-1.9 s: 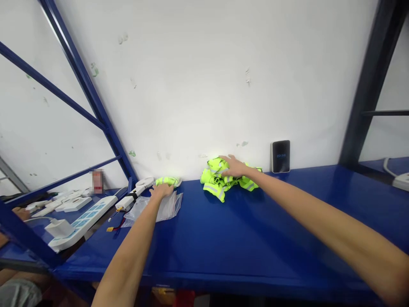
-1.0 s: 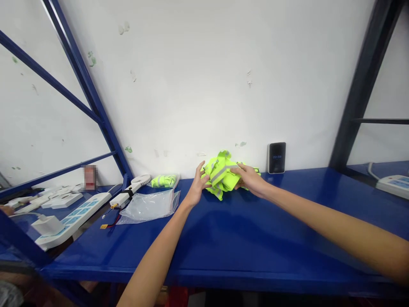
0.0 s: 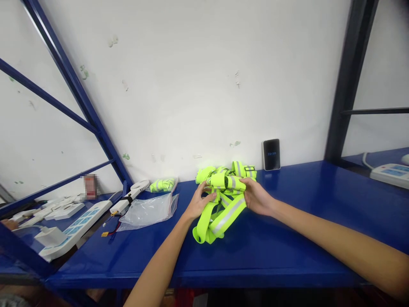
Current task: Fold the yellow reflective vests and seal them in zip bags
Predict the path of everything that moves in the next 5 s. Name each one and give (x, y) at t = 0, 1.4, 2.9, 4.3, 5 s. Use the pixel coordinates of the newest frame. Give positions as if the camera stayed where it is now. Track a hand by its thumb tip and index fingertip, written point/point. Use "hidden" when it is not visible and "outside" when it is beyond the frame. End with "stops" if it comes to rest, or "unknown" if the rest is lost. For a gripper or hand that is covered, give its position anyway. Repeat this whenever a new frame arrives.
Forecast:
yellow reflective strap vest: (222, 205) (231, 237) (230, 240) (233, 234) (222, 238)
left hand: (216, 193)/(212, 179) (211, 190)/(208, 193) (210, 193)/(213, 188) (213, 186)/(221, 191) (225, 179)/(230, 182)
right hand: (238, 181)/(229, 183) (235, 183)/(232, 181) (228, 192)/(226, 201) (234, 188)/(227, 193) (217, 181)/(216, 165)

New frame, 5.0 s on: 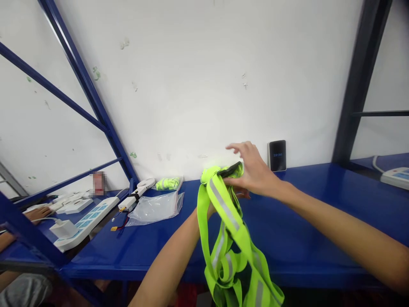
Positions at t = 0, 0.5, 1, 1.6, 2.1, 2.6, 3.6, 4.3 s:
yellow reflective strap vest: (230, 235) (237, 235) (232, 236) (235, 236) (237, 239) (237, 238) (250, 233) (251, 223)
left hand: (232, 178)/(237, 181) (216, 170)/(225, 170) (220, 181)/(221, 181) (221, 183)/(230, 185) (222, 187)/(225, 182) (224, 190)/(217, 181) (225, 184)/(234, 184) (231, 194)/(225, 183)
right hand: (226, 179)/(225, 164) (227, 166)/(224, 152) (236, 189)/(232, 187) (244, 194)/(235, 178) (236, 189)/(233, 173) (236, 186)/(232, 176) (244, 190)/(237, 180) (238, 187)/(236, 172)

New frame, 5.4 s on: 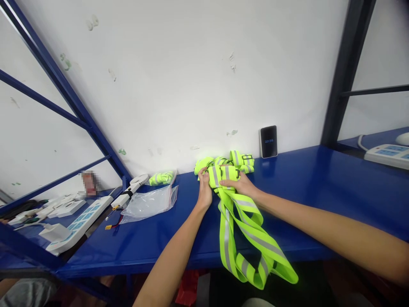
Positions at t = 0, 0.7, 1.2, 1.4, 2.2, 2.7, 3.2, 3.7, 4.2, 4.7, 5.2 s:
yellow reflective strap vest: (239, 213) (227, 214) (212, 218) (212, 207) (226, 210) (226, 203) (226, 211) (223, 205) (221, 201) (212, 191) (214, 198)
left hand: (206, 172)/(209, 168) (228, 222)/(232, 226) (187, 215)/(210, 210) (200, 231)/(194, 194) (227, 223)/(230, 201) (220, 183)/(216, 175) (222, 190)/(227, 190) (215, 188)/(217, 196) (210, 187)/(213, 197) (201, 185)/(204, 179) (204, 183)/(214, 191)
right hand: (219, 182)/(220, 169) (227, 187)/(218, 174) (236, 203)/(217, 204) (234, 210)/(215, 207) (226, 217)/(229, 216) (228, 198)/(218, 179) (222, 199)/(221, 196) (226, 221)/(215, 192) (218, 197)/(214, 190) (210, 188)/(210, 180) (210, 197)/(212, 200)

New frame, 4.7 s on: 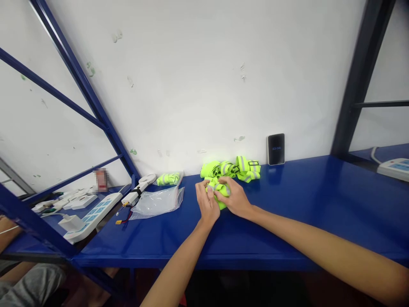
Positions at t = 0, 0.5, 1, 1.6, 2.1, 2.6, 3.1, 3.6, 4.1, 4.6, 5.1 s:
yellow reflective strap vest: (219, 194) (220, 200) (219, 203) (218, 197) (220, 191) (231, 184) (235, 177) (227, 188) (228, 190) (226, 192) (227, 194)
clear plastic zip bag: (157, 202) (157, 202) (157, 202) (157, 200) (160, 192) (194, 183) (199, 188) (207, 194) (209, 195) (209, 196) (208, 198)
left hand: (208, 187)/(210, 182) (211, 185)/(220, 193) (210, 193)/(213, 195) (173, 191)/(174, 186) (171, 189)/(174, 184) (212, 184)/(217, 178) (222, 193)/(220, 176) (230, 204)/(218, 176) (232, 203)/(219, 176) (232, 205)/(219, 177) (232, 207)/(225, 181)
right hand: (216, 191)/(217, 183) (216, 200)/(218, 203) (214, 210)/(207, 194) (219, 194)/(222, 198) (223, 183)/(228, 186) (231, 173)/(237, 177) (237, 166)/(242, 170) (230, 181)/(234, 183) (231, 182)/(230, 178) (232, 186)/(230, 183) (228, 187)/(225, 186)

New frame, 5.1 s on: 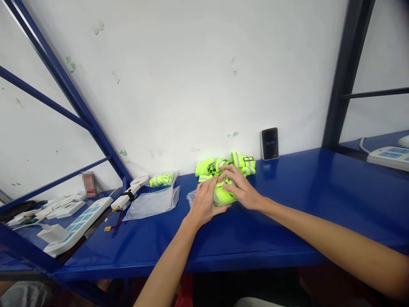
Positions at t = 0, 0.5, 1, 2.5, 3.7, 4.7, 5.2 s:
yellow reflective strap vest: (223, 192) (221, 192) (220, 194) (219, 191) (221, 196) (215, 195) (212, 195)
clear plastic zip bag: (203, 197) (205, 196) (204, 196) (206, 192) (215, 196) (212, 195) (212, 195)
left hand: (229, 205)/(221, 178) (231, 207)/(217, 173) (227, 207)/(219, 178) (226, 207)/(222, 180) (231, 215)/(226, 186) (217, 180)/(221, 177) (226, 178)/(222, 186)
right hand: (223, 184)/(220, 183) (225, 181)/(218, 177) (221, 187)/(211, 183) (222, 197)/(210, 180) (221, 200)/(216, 185) (219, 181)/(219, 187) (224, 179)/(228, 185)

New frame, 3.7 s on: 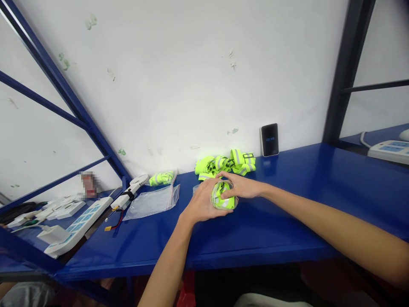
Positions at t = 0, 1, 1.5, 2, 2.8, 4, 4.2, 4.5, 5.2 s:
yellow reflective strap vest: (222, 194) (216, 193) (212, 194) (206, 194) stops
clear plastic zip bag: (215, 194) (212, 193) (212, 193) (208, 193) stops
left hand: (232, 212)/(226, 184) (217, 178)/(221, 174) (226, 175)/(222, 183) (216, 175)/(214, 179) (216, 172)/(215, 174) (216, 173)/(215, 174) (217, 173)/(216, 175) (217, 177)/(217, 179) (213, 174)/(214, 176)
right hand: (222, 198)/(216, 183) (220, 179)/(219, 185) (224, 177)/(229, 182) (219, 181)/(220, 187) (219, 185)/(220, 188) stops

